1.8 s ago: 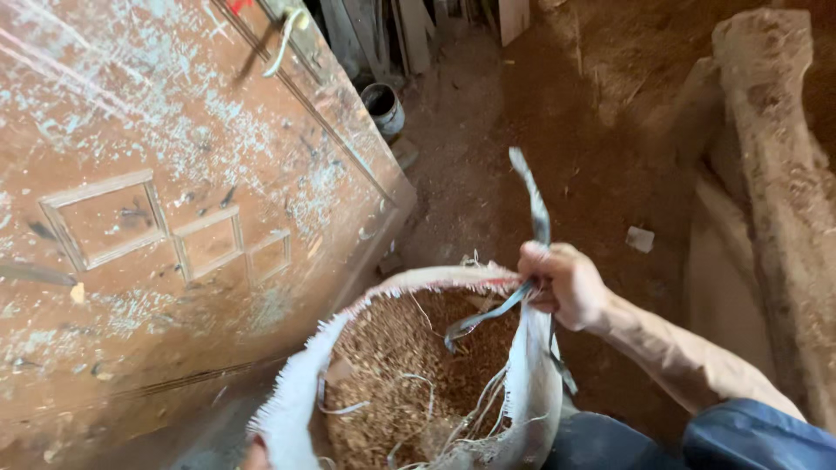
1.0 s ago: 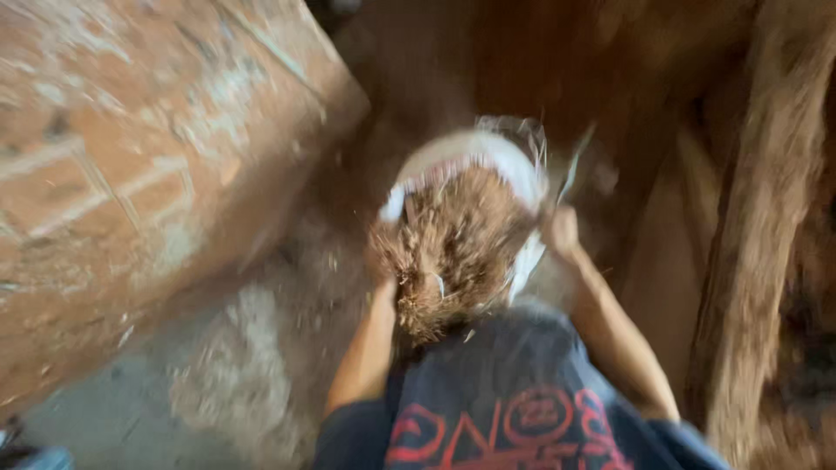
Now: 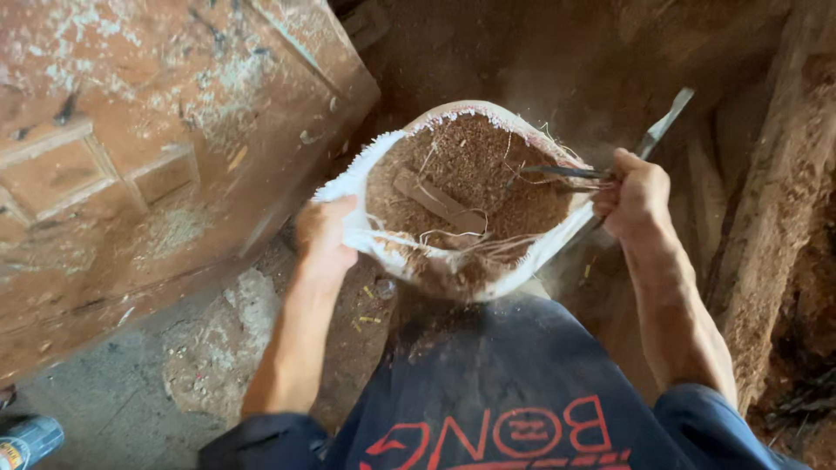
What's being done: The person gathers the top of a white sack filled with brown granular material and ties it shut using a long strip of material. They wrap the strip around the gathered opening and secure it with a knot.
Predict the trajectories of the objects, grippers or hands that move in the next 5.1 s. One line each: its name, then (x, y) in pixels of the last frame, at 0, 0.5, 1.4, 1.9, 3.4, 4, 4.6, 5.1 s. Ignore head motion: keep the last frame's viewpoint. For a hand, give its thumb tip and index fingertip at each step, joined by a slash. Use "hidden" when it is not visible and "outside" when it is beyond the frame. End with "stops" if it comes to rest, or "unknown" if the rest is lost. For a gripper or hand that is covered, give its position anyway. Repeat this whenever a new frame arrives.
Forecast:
white woven sack of sawdust: (468, 198) (457, 211) (463, 186) (480, 177) (478, 183) (486, 191) (473, 182) (465, 172)
long grey plastic strip: (617, 170) (549, 204) (634, 189) (604, 187) (699, 267) (595, 170) (664, 185) (598, 141)
left hand: (353, 198)/(349, 186) (370, 209)/(355, 207) (355, 218)/(349, 206) (381, 209)/(378, 201) (432, 249)/(444, 247) (412, 226)/(385, 197) (350, 171)/(341, 166) (355, 172)/(353, 171)
right hand: (622, 152)/(623, 173) (551, 168)/(540, 177) (624, 181)/(628, 197) (588, 191)/(583, 203) (763, 245)/(726, 234) (582, 191)/(578, 197) (685, 196)/(682, 207) (566, 172)/(578, 167)

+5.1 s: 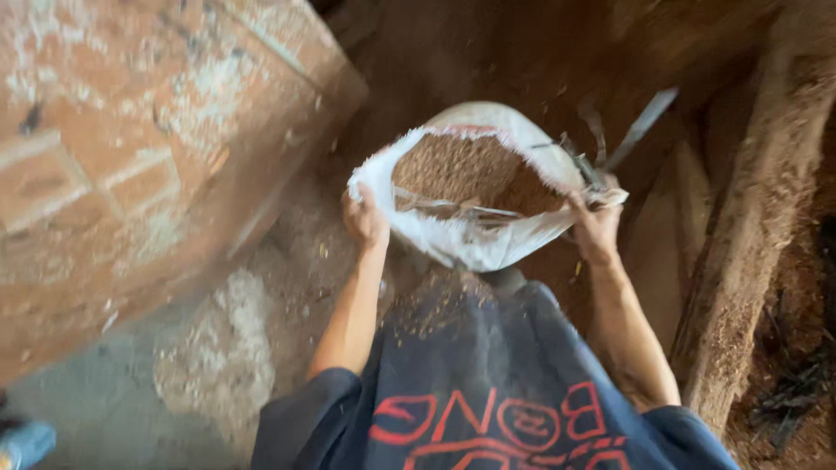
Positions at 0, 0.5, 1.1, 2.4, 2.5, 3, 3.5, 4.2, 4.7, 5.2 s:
white woven sack of sawdust: (477, 187) (495, 222) (496, 211) (497, 225) (482, 222) (435, 228) (436, 223) (459, 265) (443, 305) (416, 256)
long grey plastic strip: (611, 159) (588, 251) (592, 226) (513, 286) (512, 274) (497, 302) (644, 154) hidden hidden (499, 202)
left hand: (366, 183)/(363, 182) (370, 243)/(377, 255) (375, 210)/(383, 221) (477, 141)/(453, 133) (442, 179)/(412, 179) (465, 296)/(476, 297) (484, 314)/(481, 312) (487, 340)/(489, 347) (384, 377)/(394, 376) (354, 295)/(358, 300)
right hand: (578, 189)/(591, 185) (589, 252)/(576, 260) (596, 231)/(588, 238) (490, 301)/(485, 311) (487, 299)/(481, 308) (483, 314)/(484, 308) (600, 192)/(639, 168) (457, 160)/(455, 172) (565, 194)/(553, 195) (523, 211)/(511, 212)

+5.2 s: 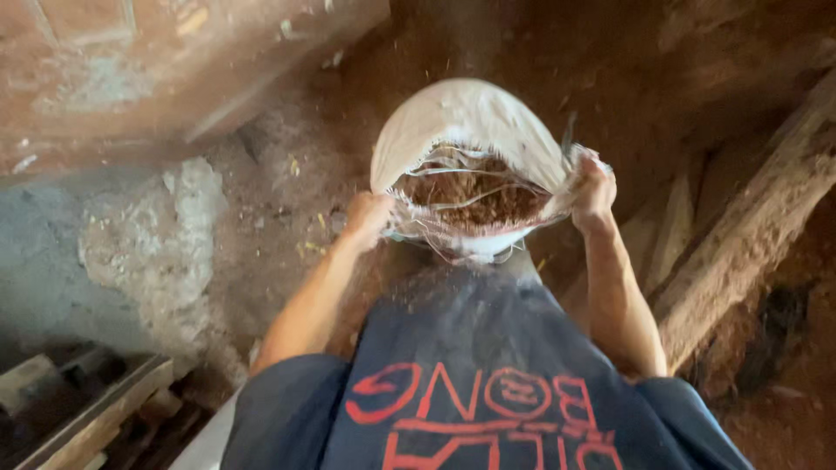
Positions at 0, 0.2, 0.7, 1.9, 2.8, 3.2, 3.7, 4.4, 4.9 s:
white woven sack of sawdust: (470, 170) (490, 183) (509, 169) (537, 201) (551, 187) (548, 181) (537, 168) (537, 160) (531, 160)
long grey plastic strip: (570, 141) hidden hidden (547, 275) (503, 218) (434, 216) (488, 197) (486, 175) (470, 154)
left hand: (390, 194)/(391, 202) (397, 211)/(391, 217) (393, 190)/(371, 178) (483, 268)/(471, 272) (435, 204)/(415, 188) (425, 202)/(436, 208) (434, 209)/(434, 225) (445, 187)/(438, 199) (438, 186)/(419, 199)
right hand: (592, 156)/(578, 155) (616, 174)/(614, 175) (777, 266)/(789, 260) (635, 298)/(629, 292) (515, 239)/(509, 242) (421, 236)/(424, 232) (475, 196)/(469, 210) (483, 163)/(475, 179) (533, 149)/(527, 153)

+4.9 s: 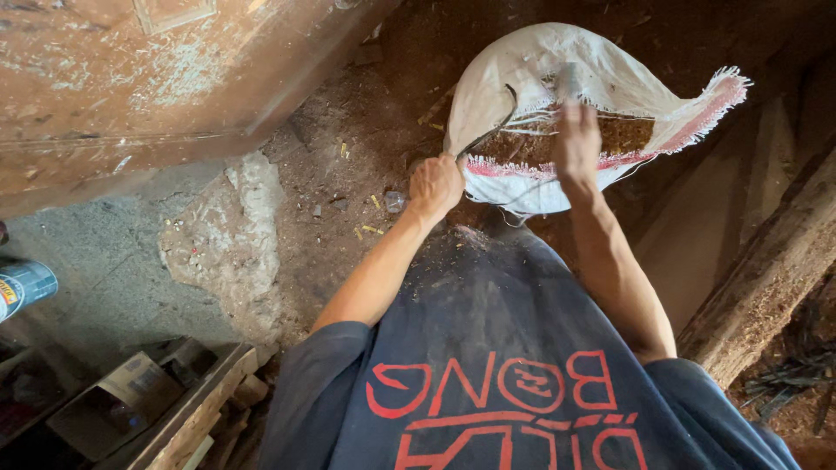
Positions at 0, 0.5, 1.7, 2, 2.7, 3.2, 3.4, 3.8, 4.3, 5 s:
white woven sack of sawdust: (564, 117) (570, 117) (572, 119) (569, 121) (570, 119) (569, 118) (568, 116) (572, 115) (582, 106) (592, 107)
long grey plastic strip: (499, 120) (455, 140) (461, 164) (463, 172) (476, 162) (495, 164) (495, 158) (510, 154) stops
left hand: (469, 158)/(451, 174) (462, 162)/(452, 172) (459, 171)/(455, 183) (455, 165)/(462, 174) (476, 158)/(471, 154) (482, 164)/(488, 155) (483, 160)/(481, 153) (492, 154)/(493, 145) (502, 149)/(502, 142) (506, 167)/(506, 148)
right hand: (566, 106)/(560, 111) (467, 149)/(466, 140) (471, 160)/(467, 156) (476, 187)/(473, 174) (494, 168)/(493, 164) (516, 149)/(513, 156) (516, 147)/(514, 153) (537, 139)/(527, 145) (513, 149)/(508, 152) (525, 154)/(525, 135)

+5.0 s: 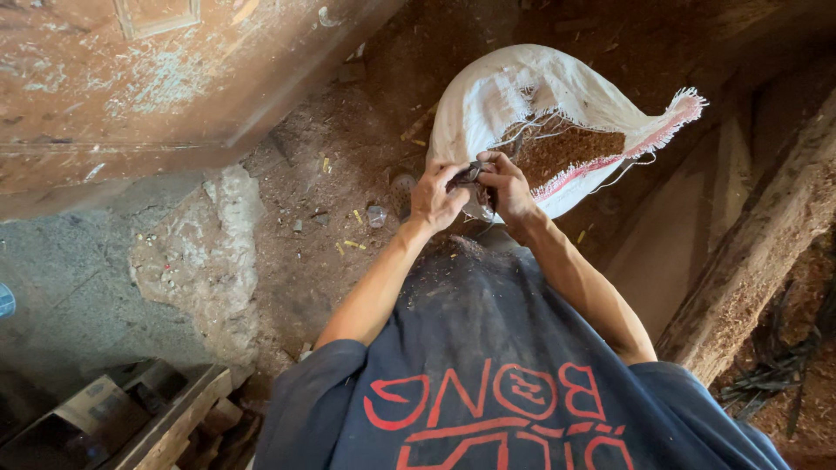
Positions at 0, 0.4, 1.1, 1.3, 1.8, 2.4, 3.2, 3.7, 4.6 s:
white woven sack of sawdust: (538, 131) (534, 131) (528, 135) (525, 131) (521, 125) (521, 131) (551, 156) (525, 154) (563, 141)
long grey plastic strip: (470, 175) (451, 168) (464, 182) (462, 175) (450, 183) (475, 170) (652, 245) (618, 280) (547, 255)
left hand: (465, 187)/(464, 169) (438, 155)/(431, 160) (407, 146)/(398, 159) (447, 177)/(448, 203) (432, 151)/(437, 150) (446, 153)/(450, 157) (481, 177)/(470, 192) (492, 223)/(476, 209) (516, 234)/(506, 216)
right hand: (481, 175)/(481, 157) (471, 176)/(473, 174) (498, 209)/(506, 210) (505, 203)/(501, 204) (479, 180)/(474, 207) (503, 166)/(493, 192) (702, 245)/(695, 238) (612, 285)/(604, 280) (540, 254)/(535, 252)

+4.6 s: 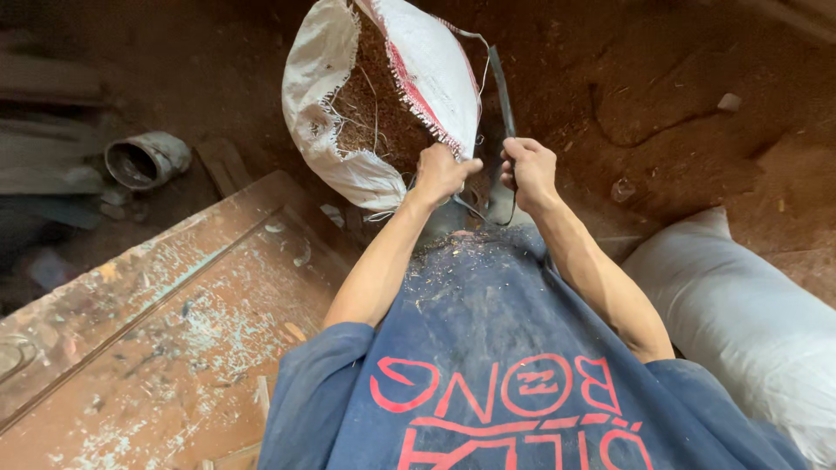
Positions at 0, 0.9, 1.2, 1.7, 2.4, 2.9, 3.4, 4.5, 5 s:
white woven sack of sawdust: (381, 102) (386, 91) (385, 98) (394, 97) (381, 107) (380, 104) (380, 104) (387, 117) (429, 106)
long grey plastic strip: (509, 131) (490, 148) (488, 142) (477, 174) (482, 166) (483, 151) (485, 152) (399, 133) (410, 139)
left hand: (480, 162)/(460, 165) (479, 160)/(475, 168) (483, 150)/(476, 172) (469, 150)/(467, 157) (477, 177)/(471, 176) (464, 157)/(467, 160) (469, 163)/(468, 161) (383, 148)/(383, 146) (432, 191)/(428, 190)
right hand: (506, 141)/(503, 145) (488, 151)/(487, 153) (490, 149)/(489, 151) (472, 155)/(470, 156) (474, 172)/(457, 171) (469, 164)/(461, 163) (473, 161)/(475, 163) (423, 147)/(425, 146) (427, 159)/(435, 159)

